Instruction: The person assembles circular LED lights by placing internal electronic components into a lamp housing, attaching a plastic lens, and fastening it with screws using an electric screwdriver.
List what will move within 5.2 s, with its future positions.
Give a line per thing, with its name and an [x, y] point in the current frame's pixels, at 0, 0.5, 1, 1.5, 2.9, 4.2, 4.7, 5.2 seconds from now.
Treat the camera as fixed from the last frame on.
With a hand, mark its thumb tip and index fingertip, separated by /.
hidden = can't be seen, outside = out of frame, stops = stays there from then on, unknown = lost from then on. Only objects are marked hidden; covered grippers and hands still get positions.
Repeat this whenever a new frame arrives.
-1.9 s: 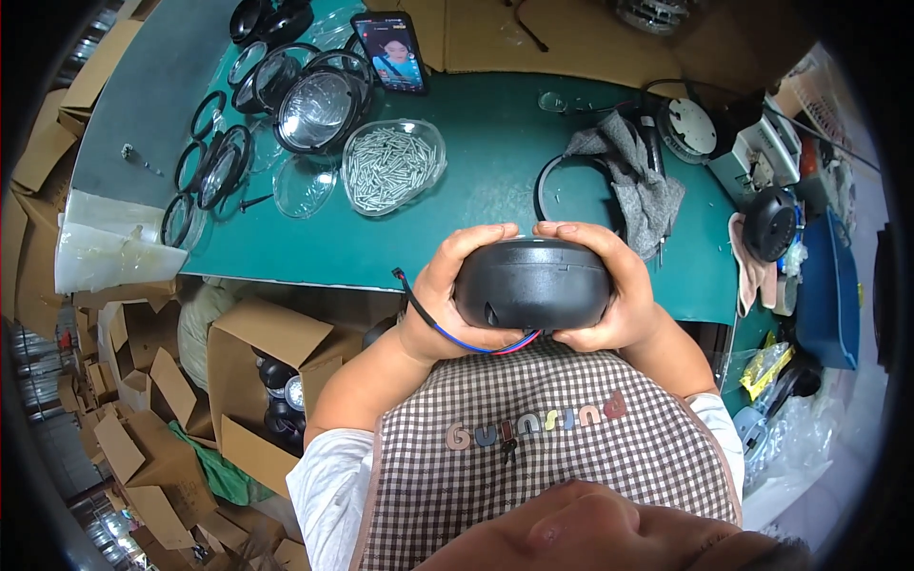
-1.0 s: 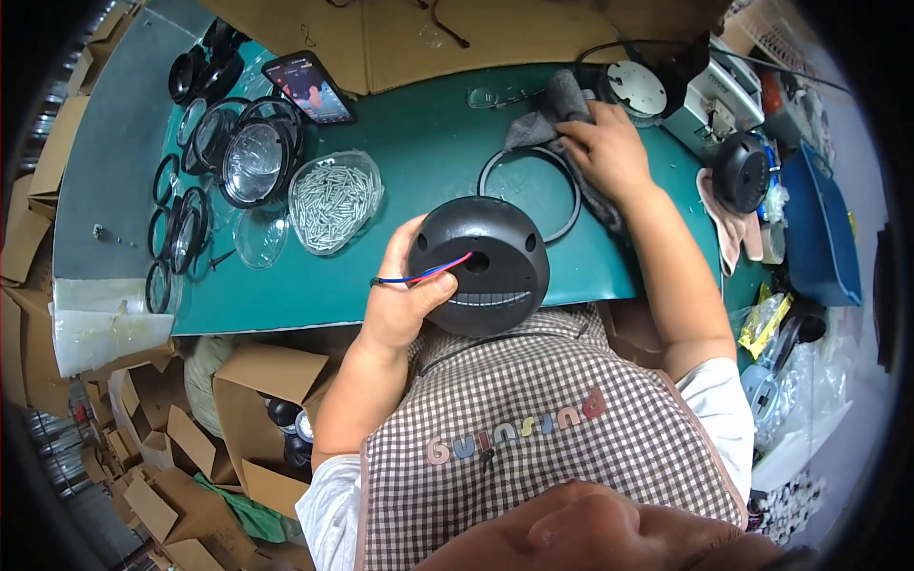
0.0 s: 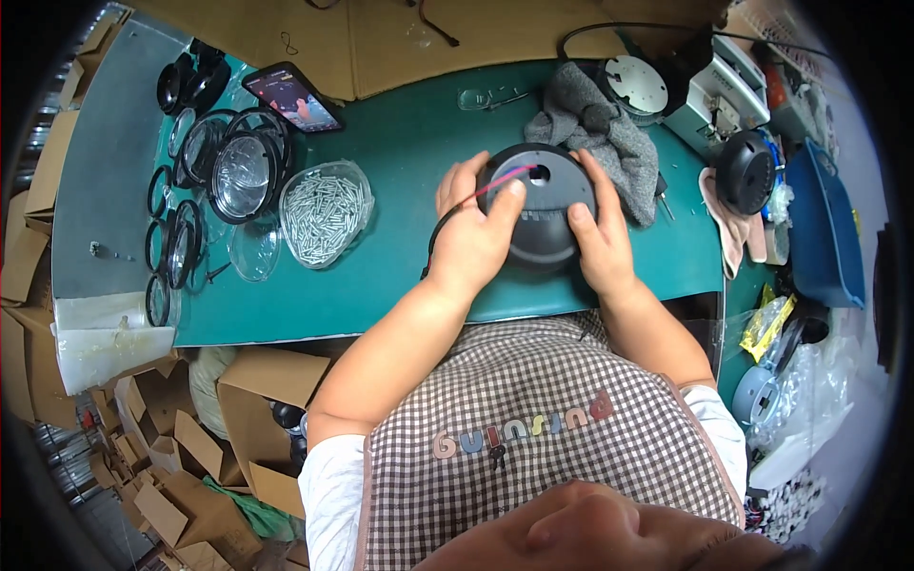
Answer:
round black lamp housing with wires: [537, 206] [518, 209] [508, 212] [500, 225] stops
left hand: [512, 186]/[471, 157] [499, 193]/[475, 157] [490, 212]/[464, 175] [439, 371]/[451, 344] [295, 219]/[294, 216] [427, 192]/[449, 178] [426, 203]/[442, 178] [427, 207]/[438, 179]
right hand: [572, 206]/[580, 153] [530, 265]/[556, 163] [526, 266]/[546, 167] [536, 236]/[568, 119] [336, 200]/[340, 188] [558, 167]/[558, 163] [540, 158]/[543, 161] [544, 172]/[536, 168]

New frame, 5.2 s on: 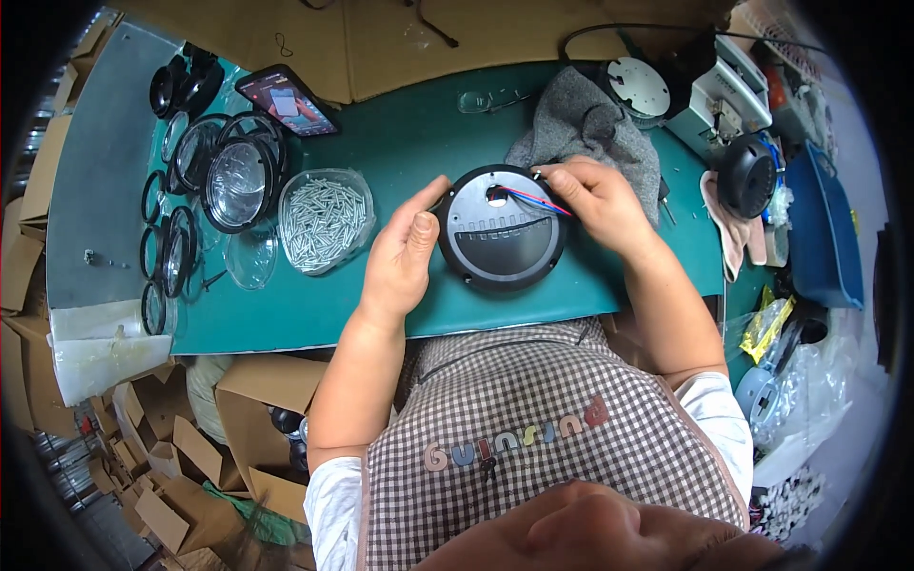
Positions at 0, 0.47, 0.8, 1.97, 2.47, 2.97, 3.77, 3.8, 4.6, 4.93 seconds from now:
silver screw: hidden hidden hidden hidden [284, 225] [408, 264] [464, 276] stops
silver screw: hidden hidden hidden hidden hidden [485, 192] [593, 229] [594, 230] [572, 253] [553, 253]
left hand: [428, 215]/[438, 185] [417, 219]/[432, 186] [405, 222]/[425, 188] [336, 226]/[322, 223] [285, 229]/[281, 210] [412, 265]/[409, 253] [469, 282]/[464, 269] [469, 283]/[461, 271] [465, 294]/[456, 278] [465, 293]/[454, 278]
right hand: [547, 177]/[538, 173] [555, 181]/[545, 168] [550, 185]/[543, 166] [355, 216]/[350, 204] [328, 195]/[326, 187] [497, 194]/[487, 184] [594, 235]/[583, 220] [593, 236]/[584, 221] [581, 254]/[574, 245] [560, 264]/[555, 248]

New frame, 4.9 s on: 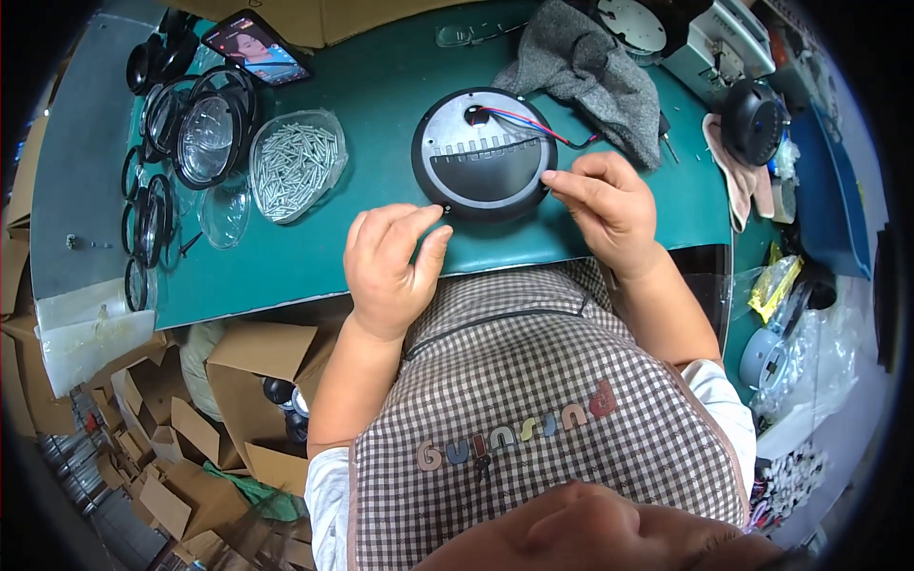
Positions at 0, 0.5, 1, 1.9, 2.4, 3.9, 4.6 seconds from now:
grey cloth: [588, 74] [588, 74] [588, 74] [555, 50] [622, 76] [633, 41] [633, 41]
black electric screwdriver: hidden hidden hidden hidden [579, 44] outside outside
left hand: [448, 230]/[434, 212] [445, 230]/[432, 212] [443, 231]/[431, 215] [503, 217]/[493, 170] [525, 221]/[511, 157] [535, 219]/[518, 162] [544, 231]/[534, 147]
right hand: [554, 197]/[547, 176] [551, 218]/[561, 184] [551, 201]/[550, 186] [573, 67]/[568, 44] [653, 56]/[633, 32] outside [496, 71]/outside

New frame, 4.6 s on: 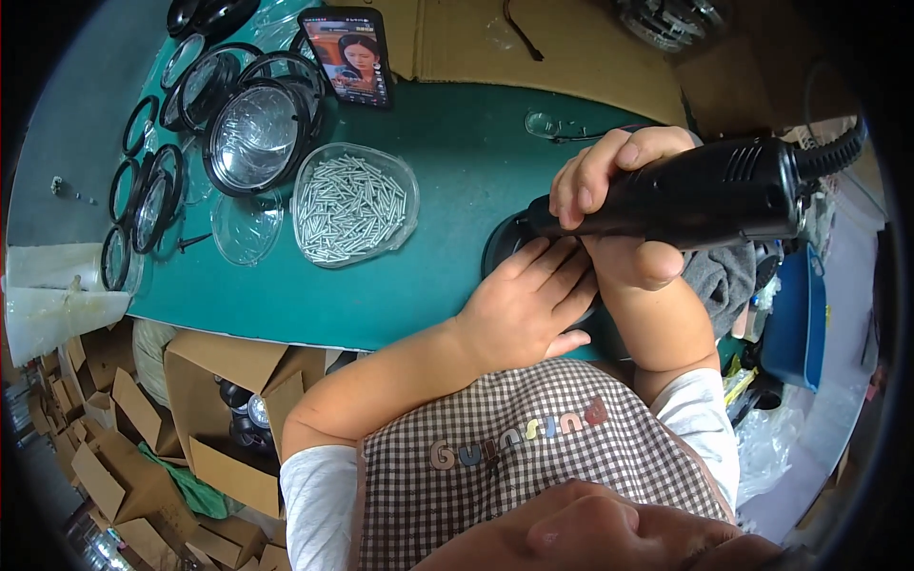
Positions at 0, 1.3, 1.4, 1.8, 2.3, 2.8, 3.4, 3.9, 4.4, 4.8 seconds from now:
black electric screwdriver: [664, 197] [650, 162] [716, 184] [787, 238] [777, 233] [772, 236] [739, 239] [736, 238] [742, 389] [724, 391]
left hand: [575, 341]/[596, 277] [571, 340]/[587, 288] [570, 337]/[588, 283] [560, 333]/[575, 281] [558, 340]/[570, 288] [558, 342]/[573, 291] [561, 337]/[574, 288] [567, 329]/[583, 281] [566, 326]/[585, 276] [561, 324]/[590, 275]
right hand: [668, 311]/[628, 146] [592, 237]/[580, 140] [679, 240]/[642, 130] [793, 294]/[746, 184] [759, 295]/[719, 193] [741, 316]/[721, 208] [669, 292]/[668, 211] [689, 265]/[681, 186] [729, 444]/[732, 322] [708, 439]/[713, 323]

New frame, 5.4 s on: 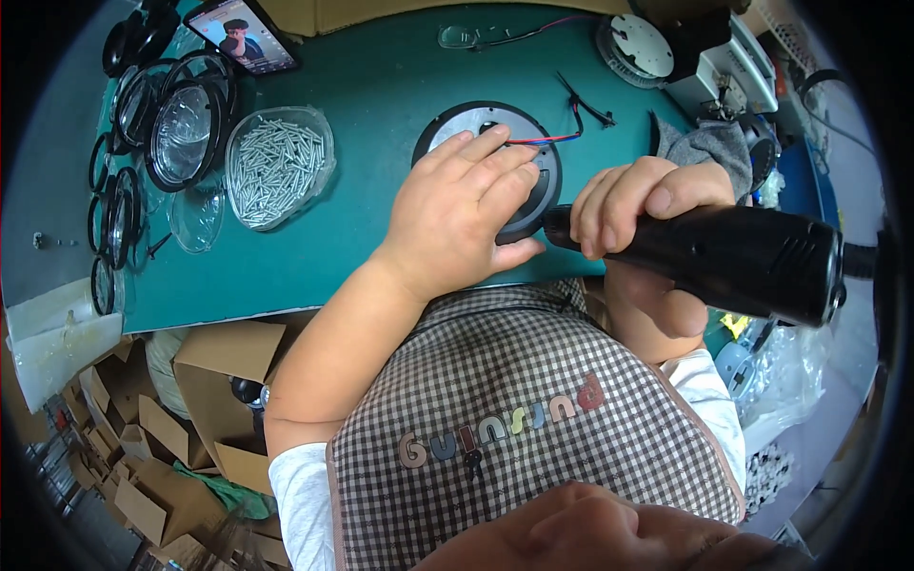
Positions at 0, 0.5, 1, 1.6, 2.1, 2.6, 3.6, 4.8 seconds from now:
black electric screwdriver: [700, 250] [704, 241] [696, 245] [650, 251] [639, 255] [648, 311] [448, 251] [443, 263]
left hand: [527, 237]/[531, 175] [525, 240]/[530, 177] [526, 241]/[533, 176] [453, 240]/[478, 146] [467, 234]/[482, 145] [474, 230]/[484, 145] stops
right hand: [685, 374]/[666, 195] [724, 375]/[709, 189] [673, 368]/[645, 192] [694, 362]/[656, 207] [692, 360]/[660, 197] [725, 464]/[718, 231] [577, 420]/[458, 172] [461, 373]/[420, 183]

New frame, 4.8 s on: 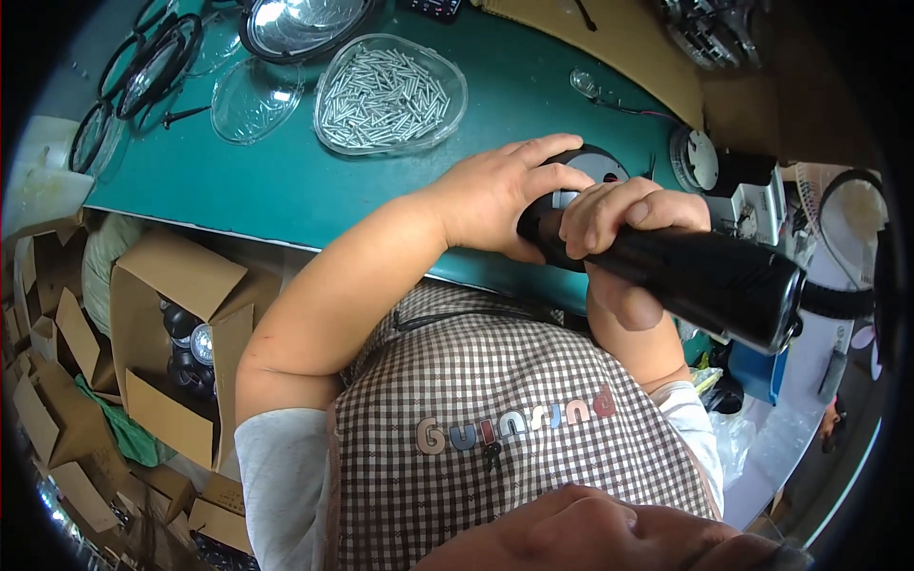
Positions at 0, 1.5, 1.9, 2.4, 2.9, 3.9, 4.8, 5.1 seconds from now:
round black lamp housing with wires: [578, 200] [578, 200] [578, 200] [581, 205] [582, 222] [159, 289] hidden hidden
black electric screwdriver: [678, 268] [743, 130] [646, 152] [637, 157] stops
left hand: [536, 250]/[586, 184] [528, 274]/[583, 201] [563, 248]/[543, 155] [545, 215]/[511, 160] [562, 271]/[542, 167] [157, 328]/[161, 294] [304, 150]/[310, 147] [317, 156]/[320, 145]
right hand: [632, 353]/[638, 204] [752, 132]/[729, 99] [631, 163]/[659, 114] [581, 262]/[627, 192] [578, 297]/[638, 199] [604, 232]/[611, 209] [621, 236]/[629, 213] [629, 208]/[639, 182]

